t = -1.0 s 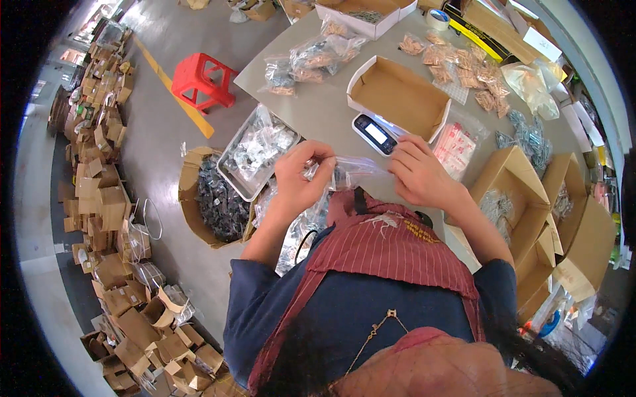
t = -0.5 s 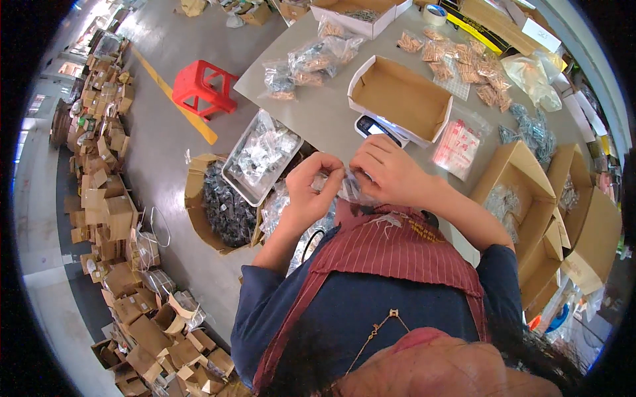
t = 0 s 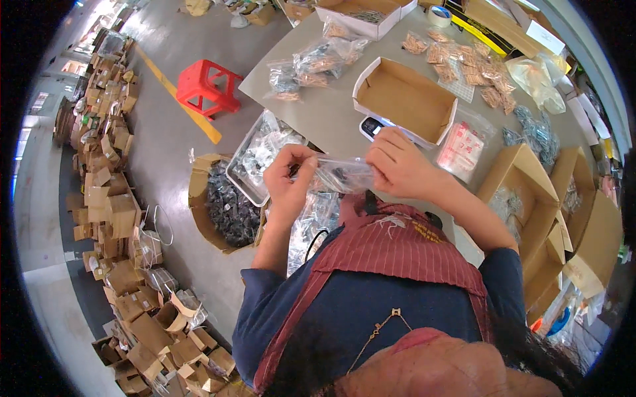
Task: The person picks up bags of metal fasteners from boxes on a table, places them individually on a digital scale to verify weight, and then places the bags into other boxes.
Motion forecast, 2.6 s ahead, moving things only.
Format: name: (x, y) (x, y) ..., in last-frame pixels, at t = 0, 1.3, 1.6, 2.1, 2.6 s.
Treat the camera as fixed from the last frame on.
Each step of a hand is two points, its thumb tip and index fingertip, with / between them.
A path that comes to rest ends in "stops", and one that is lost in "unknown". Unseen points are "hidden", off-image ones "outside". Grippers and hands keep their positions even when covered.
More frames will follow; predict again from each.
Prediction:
clear zip bag of fasteners: (341, 175) (288, 72) (297, 76) stops
left hand: (312, 161)/(312, 158) (292, 71)/(288, 65) (392, 81)/(401, 66) (488, 117)/(496, 108) (499, 127)/(494, 106)
right hand: (379, 167)/(374, 160) (527, 215)/(527, 209) (529, 230)/(530, 224) (522, 297)/(526, 292) (526, 266)/(530, 258)

